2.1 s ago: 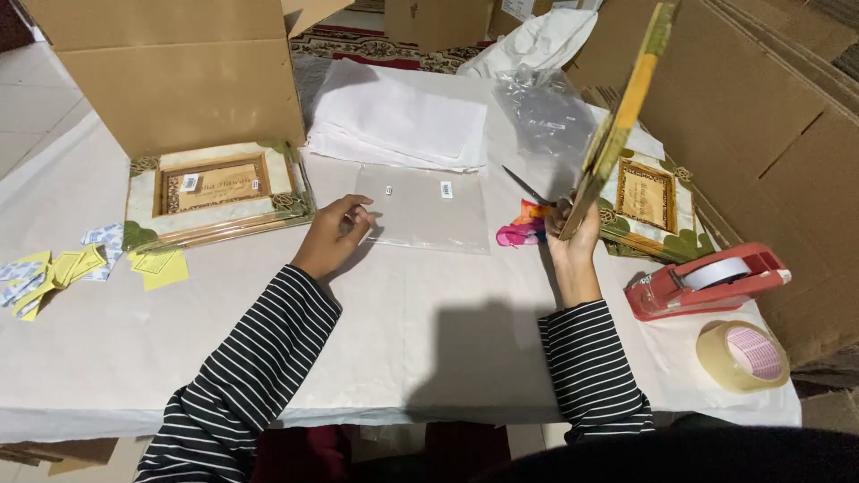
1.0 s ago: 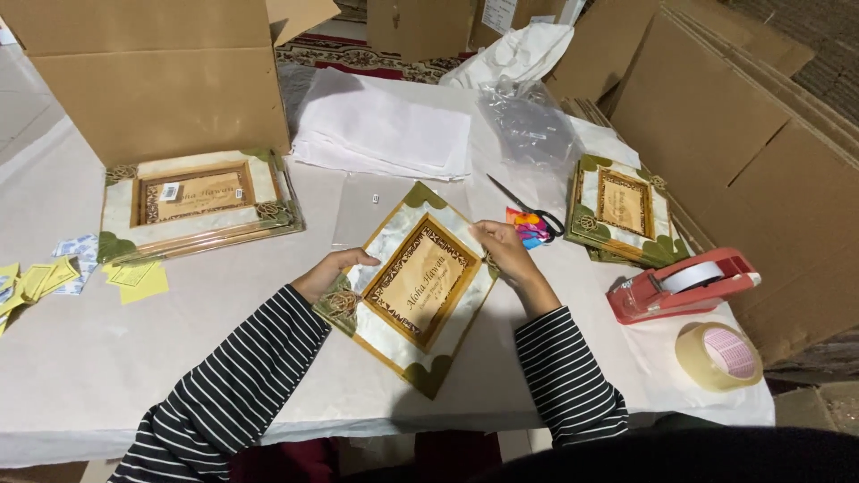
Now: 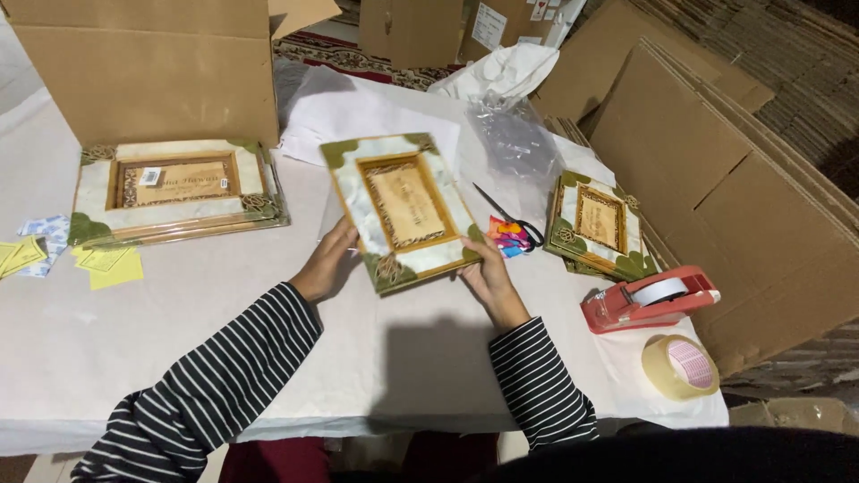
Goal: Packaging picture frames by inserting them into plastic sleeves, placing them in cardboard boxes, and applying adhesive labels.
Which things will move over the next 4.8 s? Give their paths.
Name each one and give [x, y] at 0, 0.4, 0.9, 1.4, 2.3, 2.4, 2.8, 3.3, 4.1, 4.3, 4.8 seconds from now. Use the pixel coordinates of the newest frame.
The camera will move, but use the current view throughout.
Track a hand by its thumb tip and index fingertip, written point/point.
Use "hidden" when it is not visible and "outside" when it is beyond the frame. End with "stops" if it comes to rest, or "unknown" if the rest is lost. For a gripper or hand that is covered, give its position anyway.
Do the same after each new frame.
green-cornered picture frame: [403, 208] [519, 157] [545, 170] [531, 167] [519, 163] [526, 163] [542, 162] [549, 164] [547, 173] stops
clear plastic sleeve with barcode label: [341, 217] [393, 217] [399, 236] [387, 235] [443, 232] [441, 238] [428, 208] [425, 213] [409, 223] stops
left hand: [357, 227]/[368, 203] [400, 290]/[397, 255] [393, 276]/[380, 267] [437, 328]/[444, 305] [408, 270]/[416, 264] [394, 250]/[400, 242] [363, 225]/[364, 207] [365, 233]/[378, 224] [376, 246]/[380, 243] [374, 247]/[377, 245] [360, 237]/[356, 237]
right hand: [460, 235]/[461, 230] [551, 210]/[547, 213] [568, 217]/[566, 224] [557, 214]/[557, 221] [554, 221]/[548, 222] [559, 218]/[553, 221] [568, 217]/[564, 222] stops

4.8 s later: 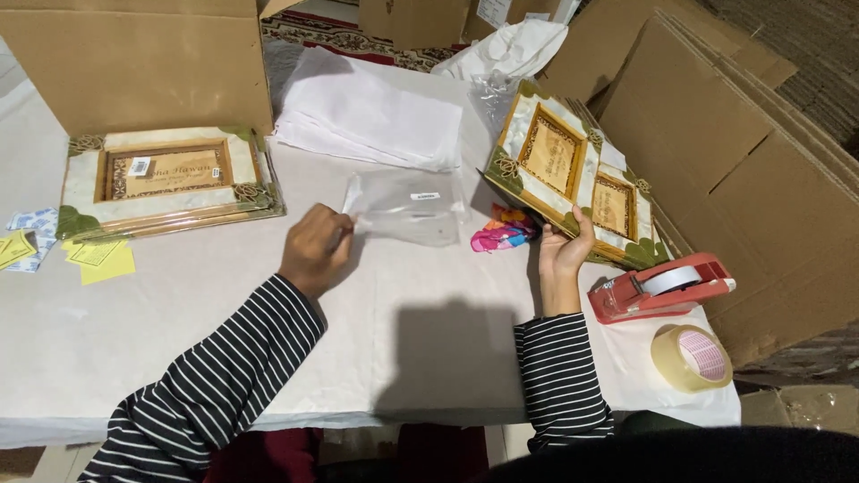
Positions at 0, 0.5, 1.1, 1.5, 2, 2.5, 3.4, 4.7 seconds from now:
green-cornered picture frame: [548, 154] [558, 155] [547, 139] [526, 155] [580, 150] [577, 150] [573, 150] [423, 292]
clear plastic sleeve with barcode label: [407, 207] [363, 141] [358, 156] [346, 147] [348, 148] [355, 150] [356, 150] [377, 163]
left hand: [355, 227]/[351, 228] [353, 214]/[354, 218] [369, 224]/[379, 216] [352, 223]/[357, 222] [344, 213]/[348, 211] [340, 217]/[346, 208] [340, 221]/[346, 209] [335, 208]/[345, 212]
right hand: [576, 206]/[573, 213] [582, 207]/[579, 214] [568, 203]/[572, 202] [539, 214]/[540, 203] [577, 189]/[574, 196] [573, 189]/[592, 214] [573, 185]/[592, 200] [469, 279]/[450, 259]

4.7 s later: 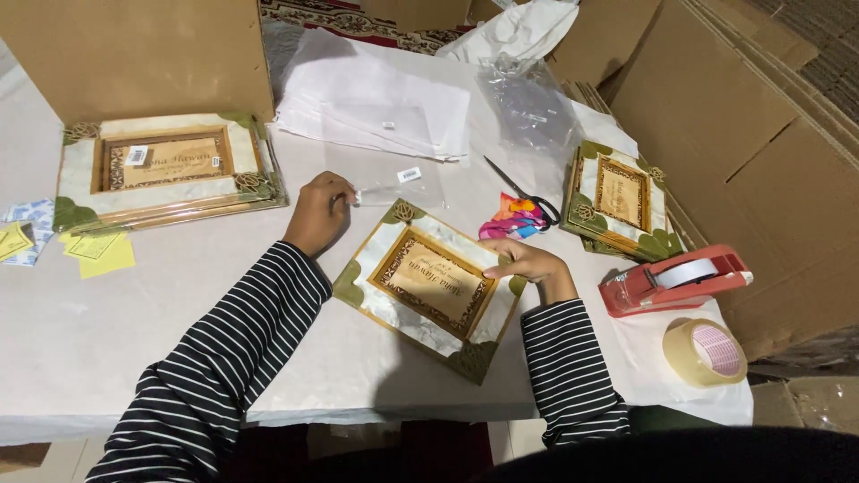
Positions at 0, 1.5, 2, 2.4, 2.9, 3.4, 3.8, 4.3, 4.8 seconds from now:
green-cornered picture frame: [432, 284] [428, 239] [427, 238] [429, 234] [430, 231] [424, 230] [418, 234] [417, 226] [409, 213]
clear plastic sleeve with barcode label: [384, 150] [380, 138] [379, 137] [379, 138] [378, 131] [371, 133] [363, 132] [357, 112] [366, 84]
left hand: [341, 197]/[352, 201] [331, 197]/[352, 178] [333, 206]/[355, 182] [345, 213]/[360, 181] [353, 212]/[373, 188] [314, 165]/[317, 166] [348, 181]/[346, 181] [345, 176]/[350, 178] [344, 153]/[340, 131]
right hand: [479, 271]/[460, 251] [486, 225]/[483, 246] [475, 225]/[466, 248] [480, 228]/[474, 248] [486, 226]/[478, 244] [484, 221]/[475, 239] [479, 222]/[474, 244] [482, 217]/[473, 236] [485, 213]/[472, 232]

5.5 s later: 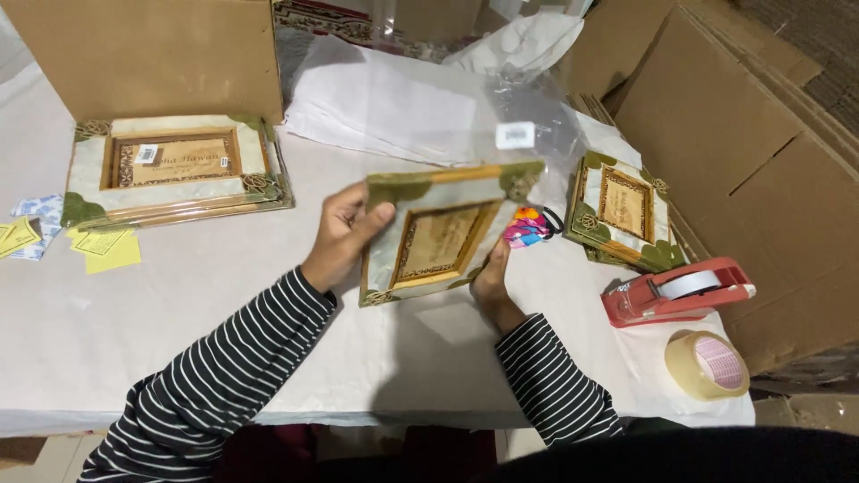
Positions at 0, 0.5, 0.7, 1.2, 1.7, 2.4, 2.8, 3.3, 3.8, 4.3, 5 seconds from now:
green-cornered picture frame: [443, 236] [462, 245] [471, 252] [471, 253] [464, 246] [462, 243] [459, 241] [452, 234] [451, 232] [446, 225] [450, 235]
clear plastic sleeve with barcode label: [463, 87] [516, 106] [537, 119] [563, 125] [540, 114] [527, 117] [518, 118] [499, 117] [478, 135] [468, 137] [481, 147]
left hand: [404, 197]/[408, 193] [400, 238]/[402, 198] [408, 278]/[408, 224] [388, 252]/[395, 225] [379, 240]/[390, 219] [382, 234]/[394, 218] [383, 233]/[393, 221] [379, 232]/[391, 222] [376, 241]/[386, 237] [370, 246]/[376, 247] [393, 254]/[407, 217]
right hand: [502, 238]/[470, 224] [569, 259]/[592, 200] [543, 254]/[591, 221] [565, 254]/[589, 228] [555, 240]/[560, 225] [556, 233]/[553, 233] [544, 234]/[542, 232] [537, 232]/[527, 229] [531, 231]/[520, 232] [516, 231]/[505, 244] [509, 228]/[514, 193]

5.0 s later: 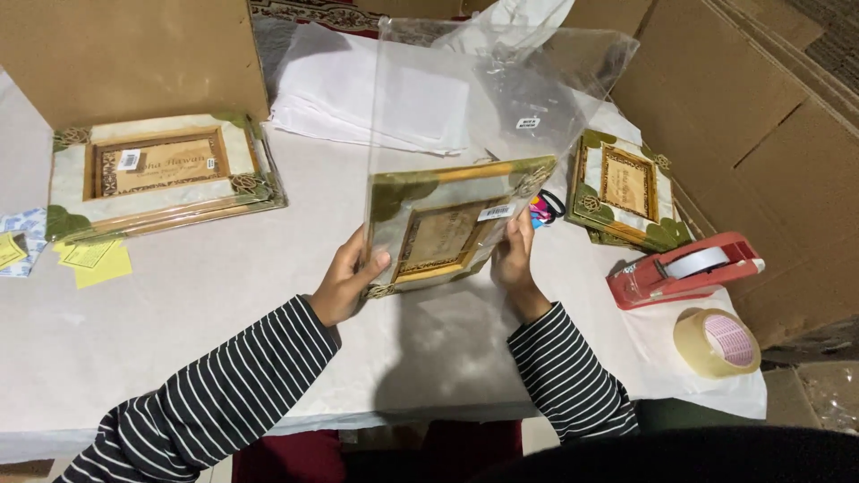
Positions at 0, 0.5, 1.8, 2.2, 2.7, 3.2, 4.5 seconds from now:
green-cornered picture frame: [450, 228] [443, 220] [437, 212] [441, 219] [441, 215] [438, 216] [450, 224]
clear plastic sleeve with barcode label: [476, 134] [464, 119] [453, 115] [459, 127] [451, 122] [437, 143] [452, 173]
left hand: [392, 253]/[403, 213] [382, 248]/[392, 207] [387, 248]/[400, 245] [390, 265]/[399, 262] [383, 237]/[393, 238] [397, 247]/[399, 245] [388, 247]/[382, 257]
right hand: [510, 218]/[514, 180] [512, 218]/[503, 194] [482, 219]/[481, 203] [484, 235]/[487, 219] [490, 224]/[483, 207] [485, 240]/[478, 219] [521, 225]/[506, 239]

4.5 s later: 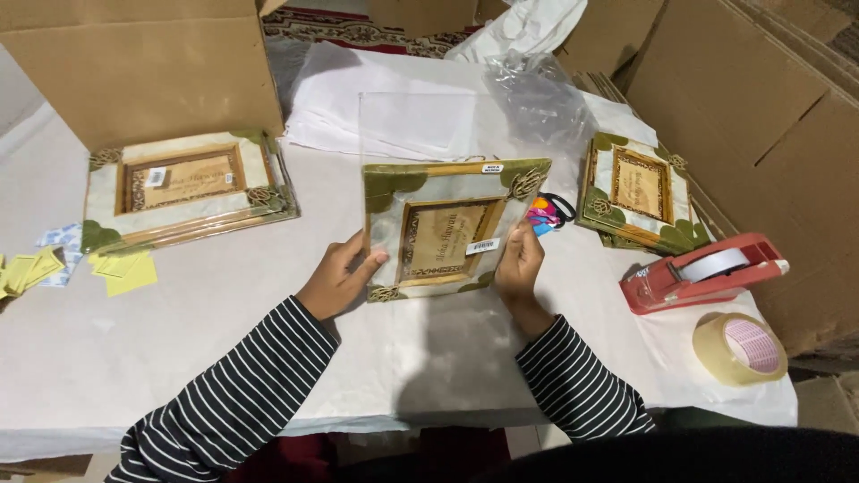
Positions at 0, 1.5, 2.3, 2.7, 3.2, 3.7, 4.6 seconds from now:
green-cornered picture frame: [450, 231] [423, 188] [420, 207] [421, 204] [424, 204] [422, 200] [416, 203]
clear plastic sleeve with barcode label: [450, 181] [420, 169] [420, 199] stops
left hand: [386, 254]/[382, 264] [413, 274]/[397, 204] [414, 267]/[402, 225] [418, 269]/[407, 223] [413, 265]/[403, 224] [411, 263]/[404, 225] [403, 263]/[391, 218]
right hand: [522, 230]/[508, 245] [459, 232]/[463, 187] [448, 234]/[468, 204] [419, 237]/[417, 236] [403, 234]/[397, 231] [442, 231]/[430, 225] [468, 230]/[464, 221]

